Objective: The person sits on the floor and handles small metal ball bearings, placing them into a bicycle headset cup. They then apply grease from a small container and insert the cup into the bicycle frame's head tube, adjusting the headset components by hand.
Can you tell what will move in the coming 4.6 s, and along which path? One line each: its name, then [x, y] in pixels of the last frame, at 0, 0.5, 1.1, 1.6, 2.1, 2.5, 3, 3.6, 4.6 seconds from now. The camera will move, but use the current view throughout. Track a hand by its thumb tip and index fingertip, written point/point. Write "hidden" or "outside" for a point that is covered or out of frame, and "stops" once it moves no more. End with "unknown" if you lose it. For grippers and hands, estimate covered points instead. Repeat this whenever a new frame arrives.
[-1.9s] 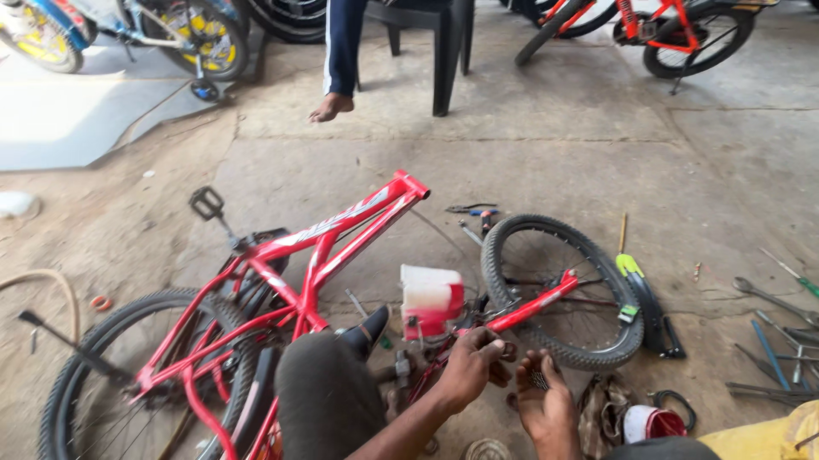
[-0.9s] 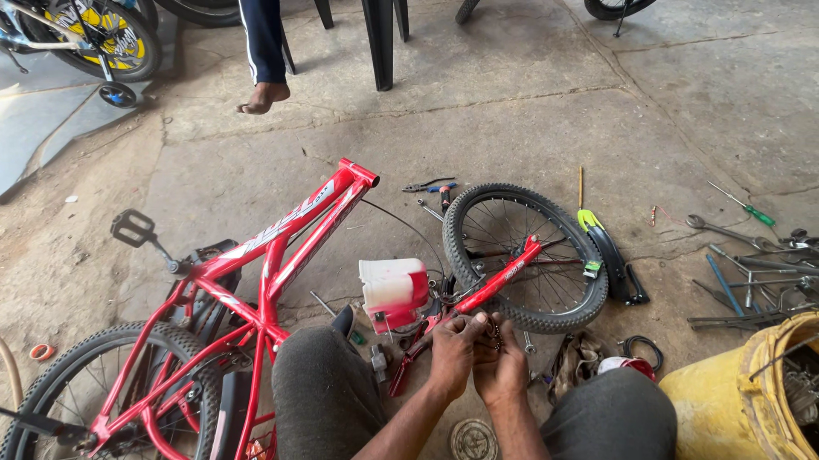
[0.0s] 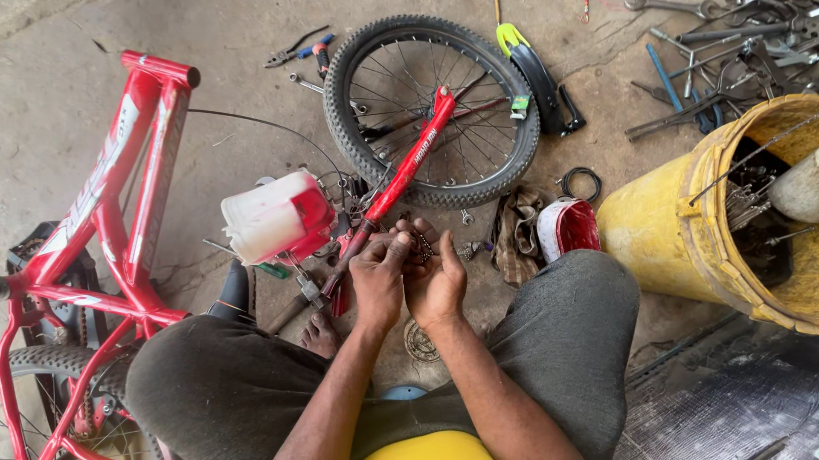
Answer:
small steel ball bearings: [426, 250] [421, 256] [424, 256] [434, 247] [419, 253] [419, 256] [421, 258] [415, 254] [406, 257]
metal headset bearing cup: [412, 240] [376, 235] [374, 231] [385, 234] [408, 246] [410, 248] [411, 249] [397, 245] [395, 246]
left hand: [403, 237]/[412, 245] [356, 232]/[371, 233] [357, 228]/[372, 231] [375, 232]/[387, 233] [399, 240]/[408, 252] [404, 244]/[411, 251] [404, 250]/[408, 255] [382, 241]/[393, 246] [388, 250]/[393, 252]
right hand: [452, 234]/[421, 224] [435, 241]/[422, 223] [428, 232]/[424, 225] [453, 223]/[436, 220] [447, 236]/[412, 227] [442, 239]/[408, 226] [436, 230]/[412, 227] [439, 232]/[412, 228] [430, 236]/[396, 231]

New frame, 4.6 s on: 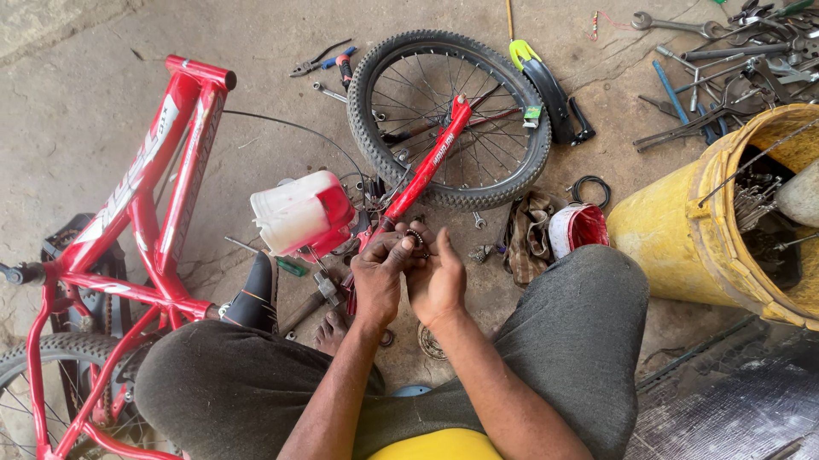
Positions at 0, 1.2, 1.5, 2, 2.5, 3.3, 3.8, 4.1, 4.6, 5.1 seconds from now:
left hand: [408, 242]/[412, 245] [396, 235]/[405, 238] [399, 234]/[408, 239] [409, 238]/[414, 246] [414, 247]/[418, 253] [394, 231]/[408, 242] [406, 238]/[412, 246] [408, 238]/[413, 245] [406, 241]/[413, 245] [395, 237]/[404, 236]

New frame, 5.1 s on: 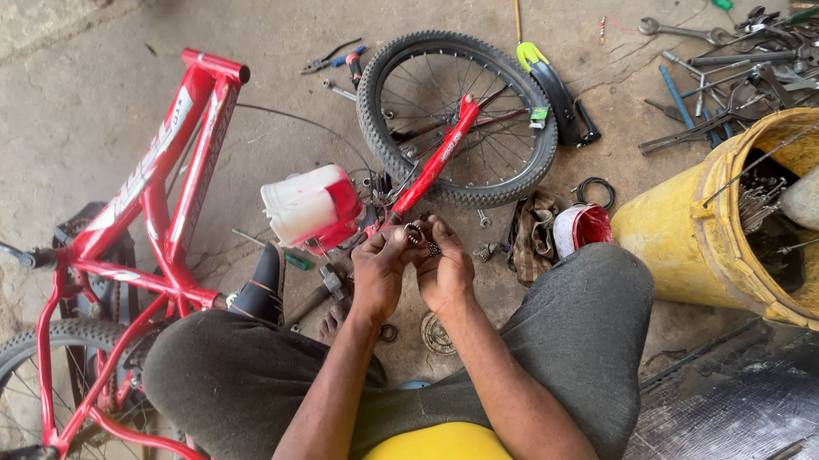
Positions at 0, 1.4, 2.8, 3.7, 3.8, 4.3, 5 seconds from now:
metal headset bearing cup: [413, 234] [414, 236] [417, 235] [418, 239] [419, 239] [414, 244] [414, 253]
right hand: [444, 225]/[433, 220] [452, 225]/[441, 219] [457, 225]/[426, 218] [453, 226]/[424, 218] [445, 226]/[425, 218] [444, 227]/[427, 217] [424, 234]/[424, 217]

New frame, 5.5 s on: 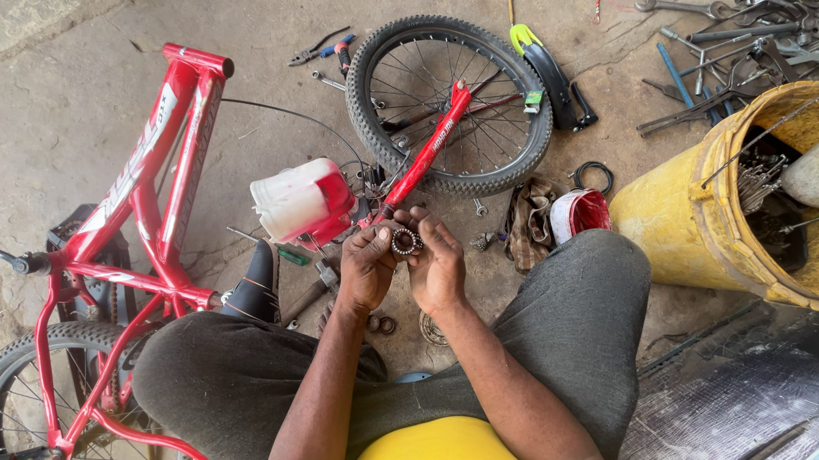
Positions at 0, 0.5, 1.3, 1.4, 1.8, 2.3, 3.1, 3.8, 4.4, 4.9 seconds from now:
small steel ball bearings: hidden [479, 220] [544, 211] [542, 212] [532, 207] [534, 212] [515, 213] [423, 240] stops
metal headset bearing cup: [403, 241] [414, 240] [427, 243] [426, 245] [428, 249] hidden hidden hidden hidden hidden
metal headset bearing cup: hidden [450, 242] [450, 242] [450, 242] [450, 242] [450, 242] [478, 196] [410, 232] [416, 233] [420, 235]
left hand: [384, 230]/[400, 227] [398, 230]/[409, 228] [435, 240]/[429, 251] [431, 240]/[427, 249] [424, 240]/[417, 247] [437, 234]/[433, 221] [473, 172]/[477, 180] [397, 226]/[408, 229] [407, 225]/[413, 238] [410, 226]/[417, 229]
right hand: [429, 223]/[415, 210] [516, 198]/[490, 198] [588, 195]/[563, 190] [587, 194]/[563, 187] [576, 190]/[550, 185] [549, 200]/[536, 189] [531, 195]/[521, 186] [452, 224]/[419, 219] [444, 220]/[417, 213] [446, 221]/[419, 212]

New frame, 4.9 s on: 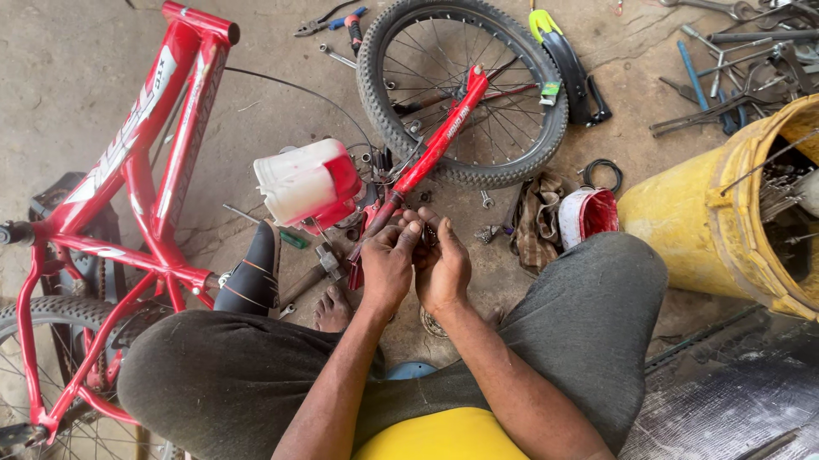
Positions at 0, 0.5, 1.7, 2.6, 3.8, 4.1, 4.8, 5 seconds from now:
left hand: [414, 224]/[420, 227] [401, 220]/[414, 220] [393, 222]/[410, 223] [404, 221]/[409, 232] [407, 227]/[411, 227] [405, 229]/[408, 227] [412, 232]/[413, 232] [412, 233]/[416, 231]
right hand: [452, 221]/[424, 209] [458, 211]/[430, 204] [434, 210]/[426, 202] [448, 217]/[418, 210] [444, 214]/[423, 205] [440, 215]/[423, 207] [447, 209]/[427, 204] [440, 210]/[428, 202]

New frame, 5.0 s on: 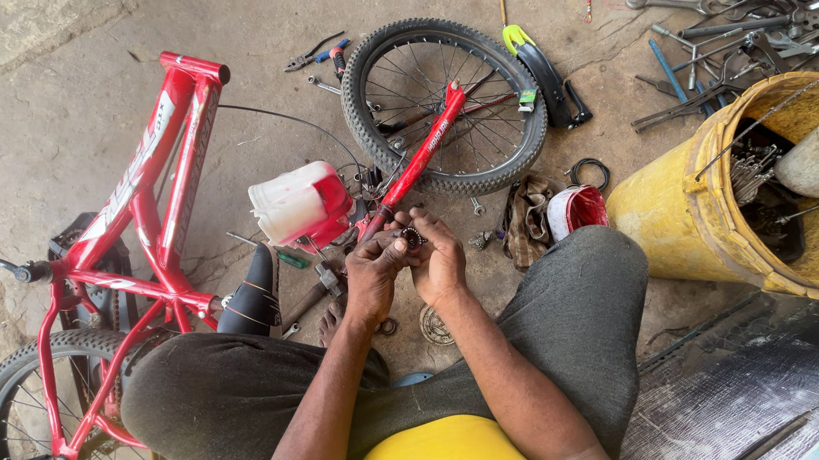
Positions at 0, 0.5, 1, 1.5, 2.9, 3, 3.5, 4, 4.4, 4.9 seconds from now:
left hand: [400, 243]/[405, 241] [397, 241]/[401, 239] [377, 228]/[395, 226] [385, 229]/[395, 231] [388, 229]/[396, 235] [389, 230]/[398, 237] [395, 235]/[402, 242] [379, 230]/[394, 225] [389, 232]/[395, 235] [392, 234]/[396, 234]
right hand: [426, 219]/[415, 211] [433, 215]/[417, 216] [432, 220]/[419, 215] [431, 224]/[412, 219] [429, 222]/[399, 217] [430, 221]/[400, 218] [414, 220]/[405, 217] [430, 216]/[418, 210] [430, 220]/[404, 216] [427, 220]/[402, 214]

